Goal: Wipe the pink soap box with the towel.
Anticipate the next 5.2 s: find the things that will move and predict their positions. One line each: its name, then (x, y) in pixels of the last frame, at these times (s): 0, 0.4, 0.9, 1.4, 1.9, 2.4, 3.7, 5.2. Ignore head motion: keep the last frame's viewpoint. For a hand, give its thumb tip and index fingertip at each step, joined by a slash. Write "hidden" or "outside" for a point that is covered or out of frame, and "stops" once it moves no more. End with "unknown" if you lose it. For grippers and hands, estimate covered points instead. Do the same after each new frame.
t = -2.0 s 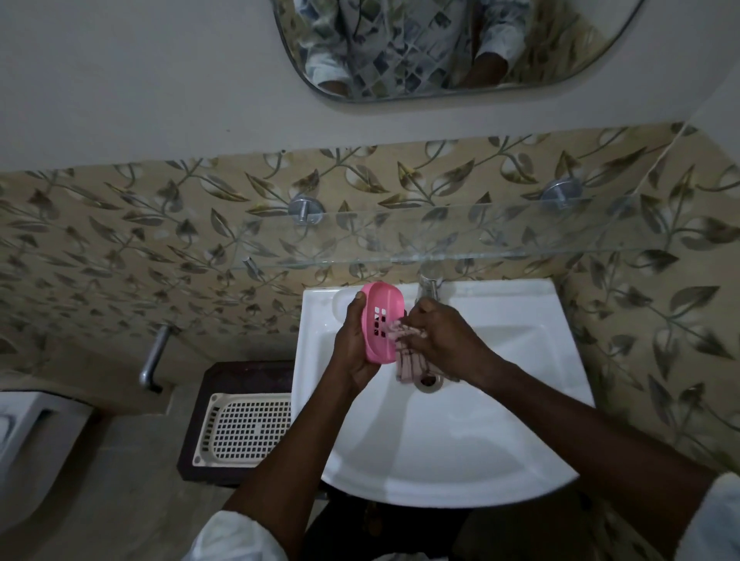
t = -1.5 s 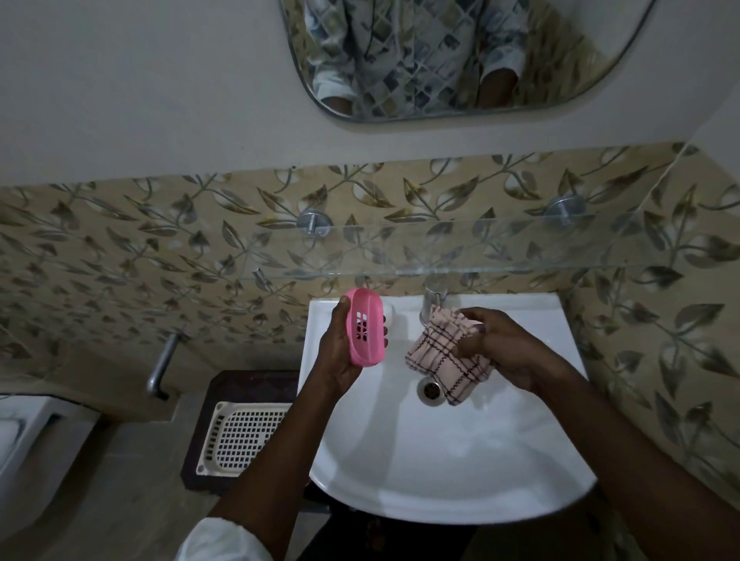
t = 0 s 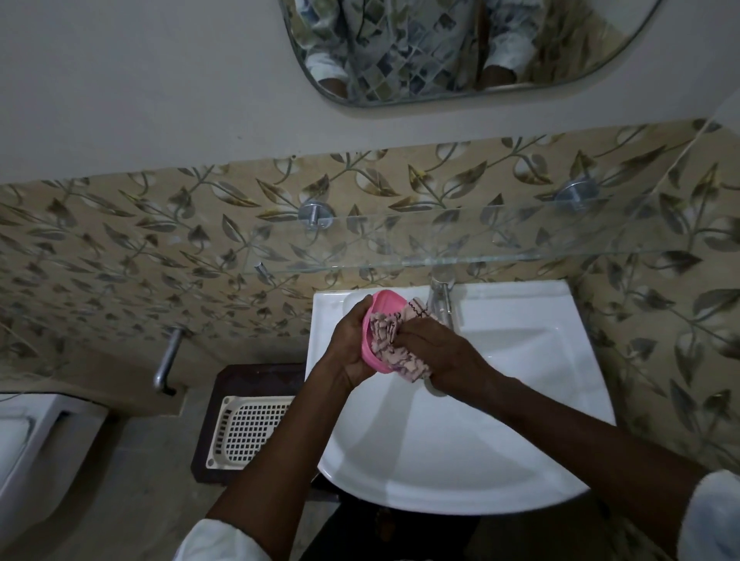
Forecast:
pink soap box: (383, 330) (386, 321) (396, 344) (385, 329) (397, 325) (374, 320) (385, 329) (385, 321)
pink checked towel: (397, 341) (415, 337) (409, 364) (415, 334) (421, 347) (406, 357) (395, 342) (423, 334)
left hand: (377, 300)/(412, 316) (387, 321)/(385, 298) (376, 296)/(416, 326) (370, 309)/(395, 298) (405, 331)/(395, 288) (373, 307)/(380, 303) (360, 288)/(407, 308) (359, 298)/(394, 301)
right hand: (423, 354)/(398, 340) (402, 319)/(397, 320) (425, 376)/(411, 349) (407, 314)/(403, 303) (391, 312)/(394, 305) (392, 337)/(394, 315) (384, 366)/(382, 304) (433, 318)/(421, 308)

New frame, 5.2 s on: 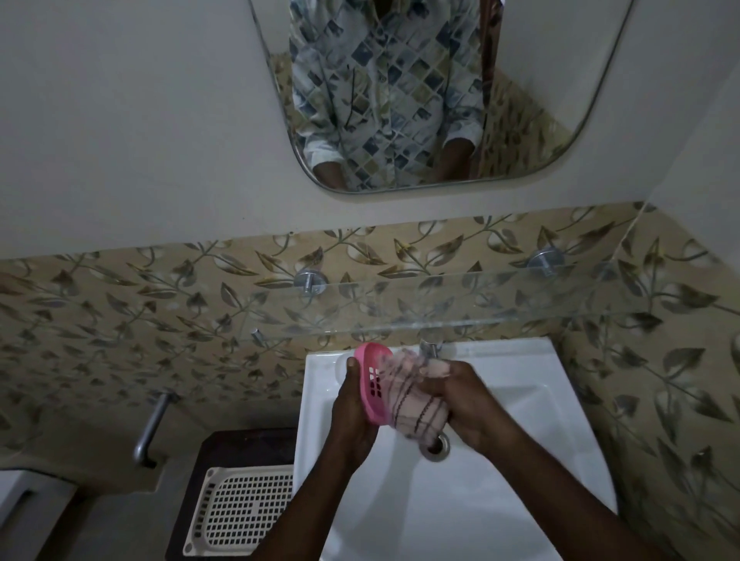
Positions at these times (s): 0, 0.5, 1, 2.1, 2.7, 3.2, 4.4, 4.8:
pink soap box: (376, 383) (377, 388) (375, 394) (392, 389) (392, 391) (386, 405) (393, 400) (402, 412)
pink checked towel: (413, 396) (384, 413) (386, 376) (420, 356) (435, 363) (422, 407) (423, 389) (425, 396)
left hand: (350, 361)/(385, 363) (345, 365)/(394, 379) (369, 365)/(402, 369) (365, 368)/(398, 371) (391, 384)/(393, 376) (388, 398)/(389, 388) (386, 371)/(389, 373) (374, 387)/(381, 390)
right hand: (422, 380)/(410, 370) (395, 415)/(377, 392) (393, 400)/(375, 369) (432, 366)/(412, 337) (434, 351)/(424, 330) (420, 387)/(404, 354) (418, 387)/(407, 366) (432, 400)/(427, 377)

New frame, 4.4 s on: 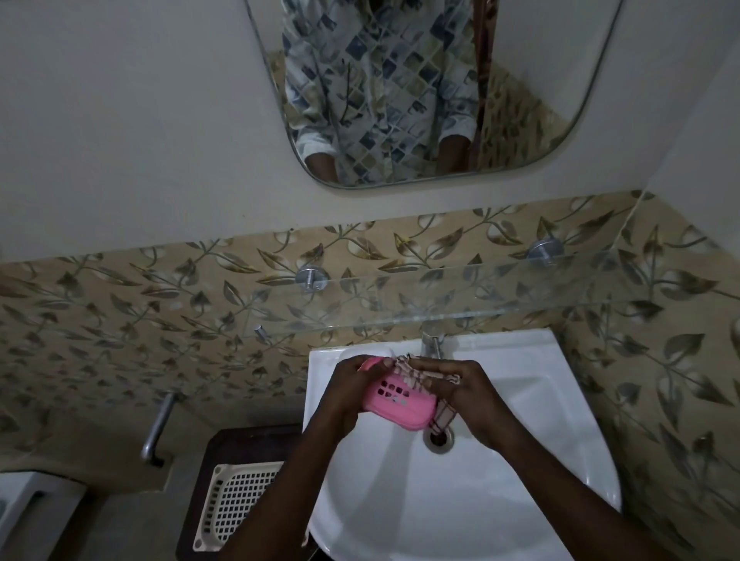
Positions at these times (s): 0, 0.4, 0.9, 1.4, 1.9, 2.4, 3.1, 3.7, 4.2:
pink soap box: (397, 393) (405, 405) (413, 390) (394, 383) (396, 385) (404, 391) (412, 392) (398, 391) (396, 396)
pink checked towel: (425, 382) (428, 388) (436, 361) (418, 388) (425, 379) (422, 384) (425, 378) (407, 363) (395, 374)
left hand: (389, 365)/(392, 367) (377, 381)/(384, 384) (388, 374)/(391, 382) (381, 366)/(377, 371) (378, 377)/(382, 379) (389, 383)/(394, 385) (401, 348)/(406, 372) (387, 363)/(422, 374) (400, 367)/(418, 371)
right hand: (421, 380)/(409, 359) (435, 392)/(430, 370) (433, 359)/(431, 340) (422, 384)/(415, 362) (427, 377)/(429, 356) (424, 388)/(420, 365) (422, 375)/(423, 355) (436, 365)/(410, 350) (415, 392)/(392, 375)

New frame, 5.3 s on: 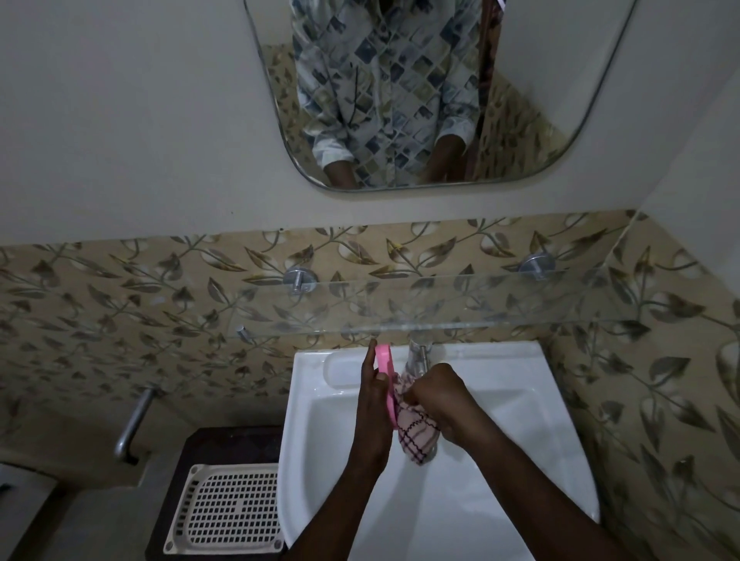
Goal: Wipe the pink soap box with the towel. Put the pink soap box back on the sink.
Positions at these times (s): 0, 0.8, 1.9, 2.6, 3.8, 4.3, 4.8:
pink soap box: (387, 384) (383, 405) (374, 389) (364, 394) (432, 375) (474, 368) (471, 366)
pink checked towel: (416, 423) (437, 392) (391, 418) (446, 402) (378, 409) (369, 413) (369, 421)
left hand: (384, 366)/(378, 344) (378, 393)/(373, 380) (365, 386)/(357, 378) (355, 389)/(349, 379) (373, 393)/(383, 386) (365, 424)/(369, 403) (366, 429)/(369, 407)
right hand: (408, 392)/(411, 386) (438, 382)/(427, 371) (425, 427)/(398, 422) (455, 380)/(441, 376) (455, 382)/(454, 377) (480, 377)/(488, 387) (484, 371)/(495, 390)

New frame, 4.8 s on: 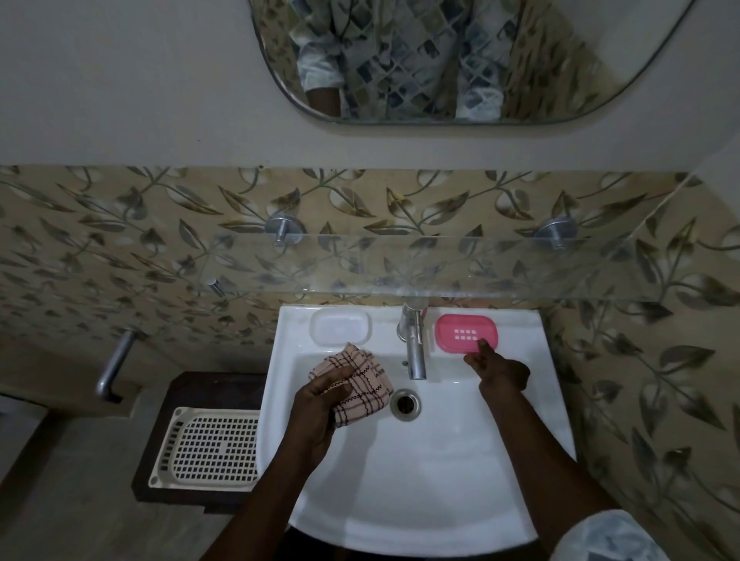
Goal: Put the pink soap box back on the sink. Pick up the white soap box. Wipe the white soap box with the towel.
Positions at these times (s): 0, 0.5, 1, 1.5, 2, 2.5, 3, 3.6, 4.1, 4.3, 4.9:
pink checked towel: (354, 384) (373, 379) (394, 409) (417, 395) (420, 400) (438, 402) (435, 381) (442, 378) (443, 378) (438, 371) (378, 326)
white soap box: (340, 326) (340, 326) (340, 326) (338, 328) (344, 356) (338, 403) (370, 434) (379, 426) (368, 400) (339, 387) (344, 401)
left hand: (350, 392)/(355, 370) (369, 392)/(351, 334) (330, 367)/(301, 349) (334, 356)/(319, 310) (343, 381)/(333, 327) (337, 408)/(339, 345) (340, 408)/(393, 361) (355, 399)/(396, 339) (372, 390)/(364, 331) (339, 344)/(350, 337) (345, 344)/(376, 362)
right hand: (479, 340)/(487, 359) (386, 373)/(382, 374) (398, 407)/(393, 389) (425, 392)/(420, 375) (427, 397)/(422, 378) (444, 399)/(440, 380) (443, 377)/(439, 359) (444, 377)/(444, 357) (442, 380)/(442, 356) (434, 369)/(434, 341) (400, 344)/(387, 320)

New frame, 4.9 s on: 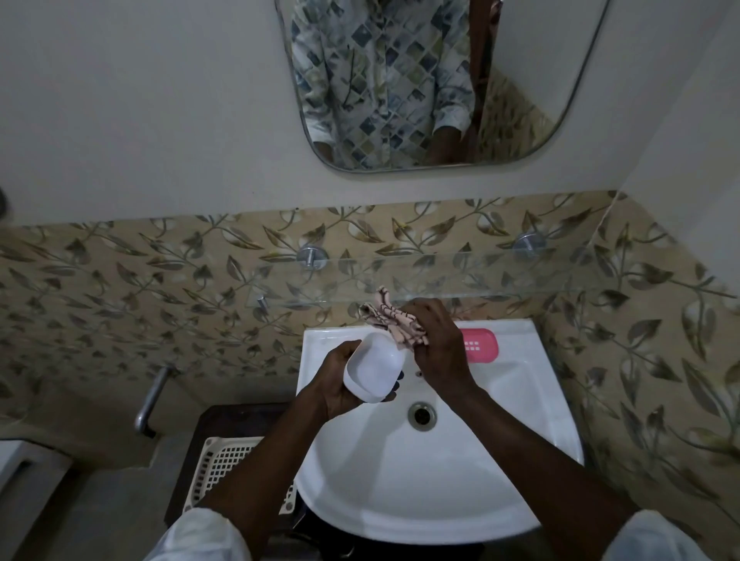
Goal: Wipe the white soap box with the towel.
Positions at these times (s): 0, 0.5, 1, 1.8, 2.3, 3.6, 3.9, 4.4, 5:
pink checked towel: (394, 320) (382, 375) (393, 384) (394, 364) (406, 372) (379, 360) (380, 365) (384, 361) (404, 370)
white soap box: (375, 367) (362, 380) (384, 370) (372, 354) (373, 353) (360, 377) (359, 377) (370, 380) (377, 349)
left hand: (367, 344)/(394, 357) (374, 344)/(399, 363) (383, 339)/(403, 360) (365, 314)/(406, 345) (372, 340)/(381, 336) (371, 345)/(399, 351) (369, 345)/(398, 354) (378, 346)/(403, 355) (376, 335)/(378, 315)
right hand: (413, 333)/(401, 316) (414, 394)/(380, 370) (396, 389)/(388, 388) (393, 377)/(383, 352) (392, 348)/(385, 346) (412, 384)/(372, 367) (406, 390)/(369, 374) (403, 362)/(381, 354) (404, 349)/(390, 348)

